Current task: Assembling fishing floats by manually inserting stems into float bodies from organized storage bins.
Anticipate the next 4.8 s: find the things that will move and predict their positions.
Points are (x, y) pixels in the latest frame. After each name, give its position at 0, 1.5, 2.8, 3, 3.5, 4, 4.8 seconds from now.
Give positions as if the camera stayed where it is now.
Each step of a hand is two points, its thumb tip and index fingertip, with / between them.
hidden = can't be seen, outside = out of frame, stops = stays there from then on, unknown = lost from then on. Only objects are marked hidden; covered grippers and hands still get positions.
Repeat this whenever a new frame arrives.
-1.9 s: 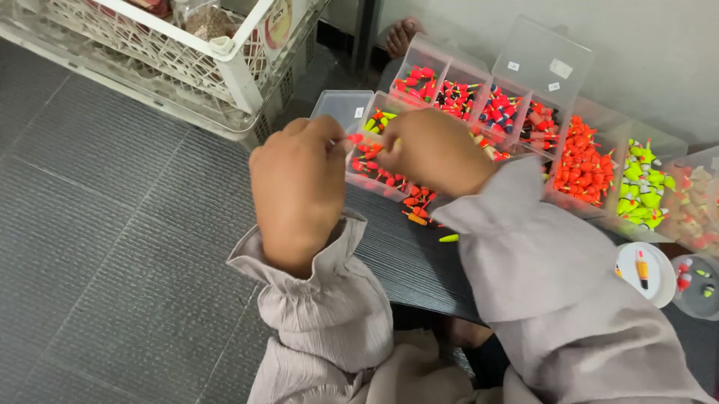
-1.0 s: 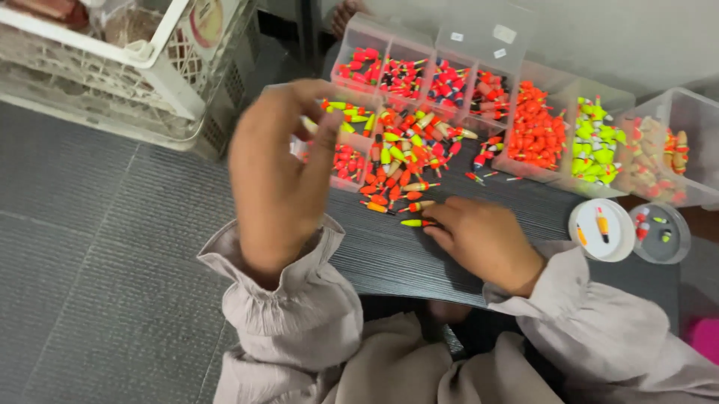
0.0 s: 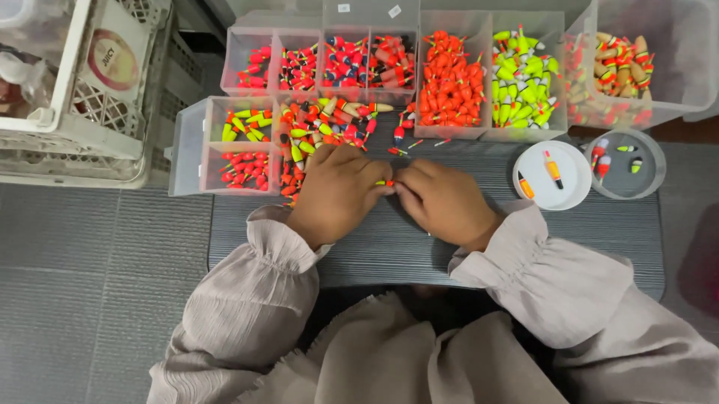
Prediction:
neon yellow float with orange tip: (383, 183) (388, 171) (392, 170) (388, 168) (388, 170) (266, 109) hidden
left hand: (394, 187)/(383, 176) (392, 177)/(391, 165) (389, 170)/(388, 163) (391, 172)/(388, 163) (393, 175)/(391, 162) (273, 117)/(270, 103) (375, 162)/(369, 154)
right hand: (396, 189)/(399, 184) (408, 171)/(398, 173) (410, 171)/(401, 170) (410, 167)/(401, 168) (411, 166)/(401, 168) (402, 170)/(400, 166) (378, 171)/(377, 162)

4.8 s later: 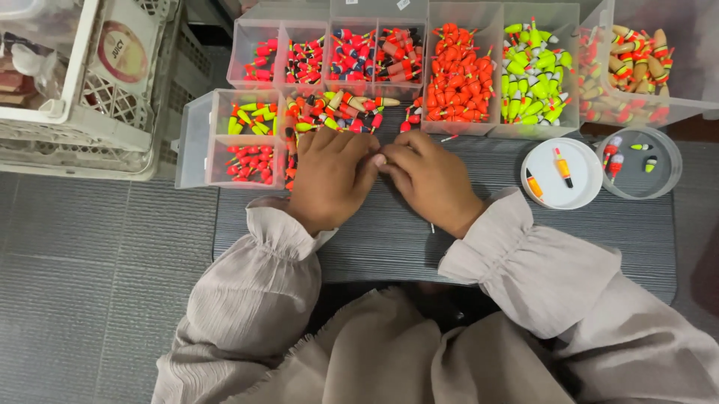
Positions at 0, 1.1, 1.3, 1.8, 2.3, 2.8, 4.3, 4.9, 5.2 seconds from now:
tan float with yellow and orange bands: hidden (392, 153) (392, 155) (392, 155) (391, 153) (390, 156) (641, 28) hidden hidden
left hand: (380, 157)/(375, 148) (371, 146)/(375, 152) (372, 148)/(376, 151) (371, 148)/(375, 152) (370, 147)/(374, 151) (373, 148)/(374, 151) (354, 168)/(343, 147) (393, 173)/(390, 154) (401, 178)/(395, 160)
right hand: (384, 166)/(383, 156) (390, 162)/(397, 134) (396, 158)/(394, 145) (397, 157)/(394, 146) (394, 161)/(396, 145) (396, 156)/(394, 151) (638, 44)/(661, 40) (412, 173)/(408, 147) (413, 174)/(411, 164)

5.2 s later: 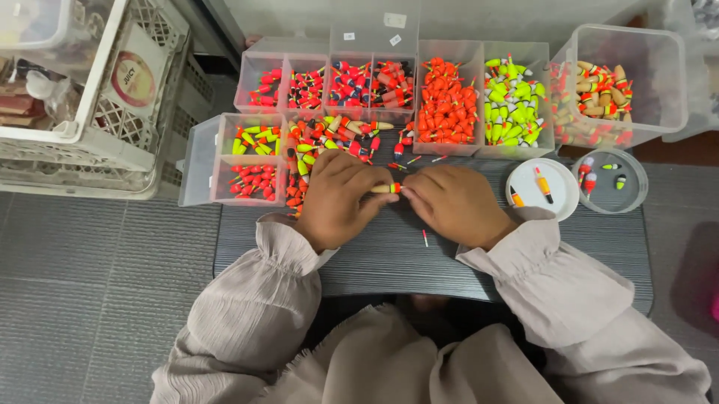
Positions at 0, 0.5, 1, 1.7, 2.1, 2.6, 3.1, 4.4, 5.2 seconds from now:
tan float with yellow and orange bands: (386, 189) (390, 188) (393, 188) (396, 190) (394, 187) (534, 140) hidden hidden hidden
orange float: hidden hidden hidden hidden hidden (356, 176) (390, 165) (405, 178) (407, 177)
left hand: (395, 195)/(390, 179) (395, 192)/(394, 180) (392, 195)/(392, 182) (391, 190)/(390, 183) (394, 189)/(392, 179) (328, 161)/(342, 146) (383, 176)/(384, 162) (404, 179)/(398, 170) (408, 180)/(403, 166)
right hand: (406, 192)/(405, 182) (409, 195)/(404, 184) (408, 194)/(405, 185) (410, 194)/(406, 185) (411, 191)/(407, 182) (534, 113)/(526, 136) (524, 116)/(535, 99) (422, 183)/(419, 173) (421, 184)/(419, 175)

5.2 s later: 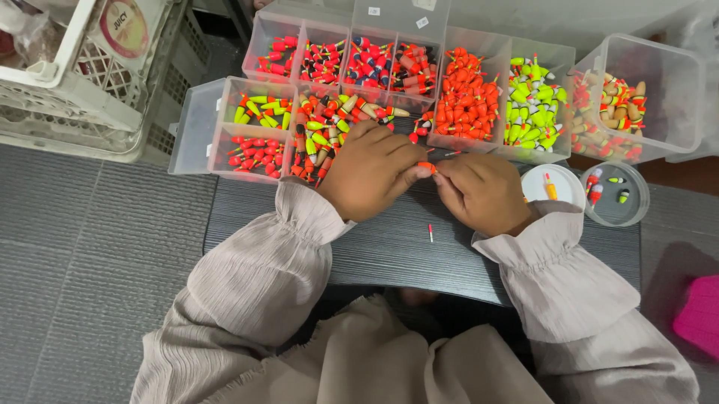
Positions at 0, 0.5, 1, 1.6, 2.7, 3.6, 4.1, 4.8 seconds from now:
tan float with yellow and orange bands: hidden hidden hidden hidden (399, 163) (416, 166) stops
left hand: (431, 171)/(425, 156) (429, 171)/(429, 153) (433, 173)/(429, 151) (432, 175)/(427, 155) (403, 170)/(401, 152) (420, 174)/(418, 159) stops

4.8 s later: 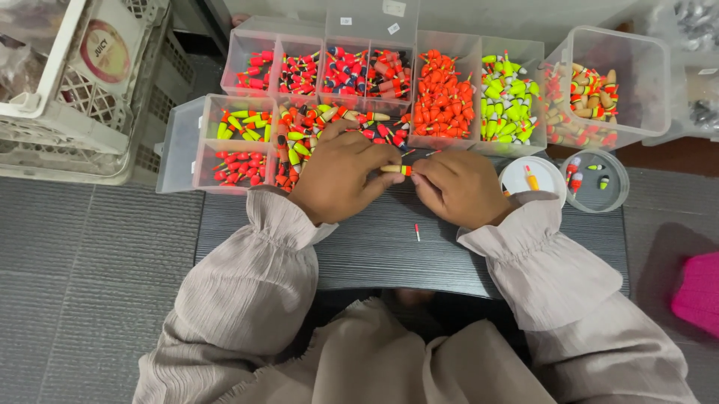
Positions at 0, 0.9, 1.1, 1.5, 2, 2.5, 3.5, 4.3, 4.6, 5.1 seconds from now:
pink-red float with dark base: hidden hidden hidden hidden (353, 165) (395, 156) (407, 173) (403, 167) (403, 166) (404, 137)
left hand: (399, 176)/(398, 157) (399, 172)/(400, 157) (401, 173)/(399, 154) (396, 166)/(393, 141) (350, 141)/(339, 131) (391, 160)/(391, 145) (398, 173)/(402, 167) (405, 174)/(405, 158) (402, 176)/(402, 160) (422, 197)/(420, 174)
right hand: (415, 177)/(412, 167) (416, 175)/(413, 166) (414, 174)/(412, 165) (414, 168)/(412, 159) (645, 72)/(635, 97) (429, 164)/(430, 147) (414, 177)/(414, 171) (417, 170)/(410, 166) (416, 169)/(410, 166) (411, 148)/(413, 142)

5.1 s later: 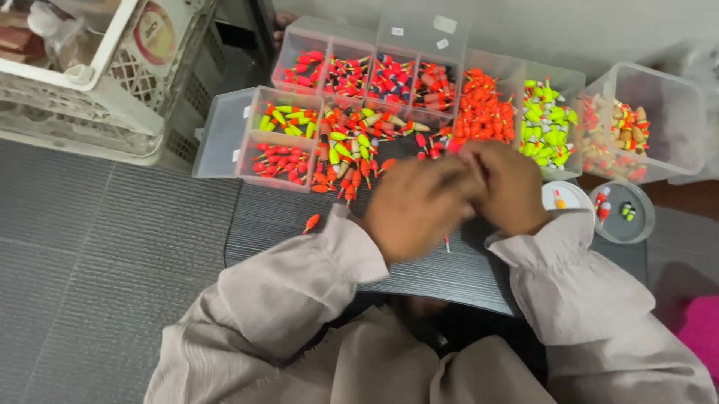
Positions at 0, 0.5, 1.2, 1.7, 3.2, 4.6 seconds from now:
left hand: (479, 207)/(479, 184) (465, 292)/(474, 291) (446, 181)/(443, 173) (449, 171)/(446, 173) (446, 167)/(438, 167) (443, 166)/(436, 165)
right hand: (460, 159)/(461, 153) (375, 139)/(378, 125) (454, 188)/(460, 170) (466, 184)/(469, 170) (453, 181)/(463, 164) (450, 179)/(455, 162)

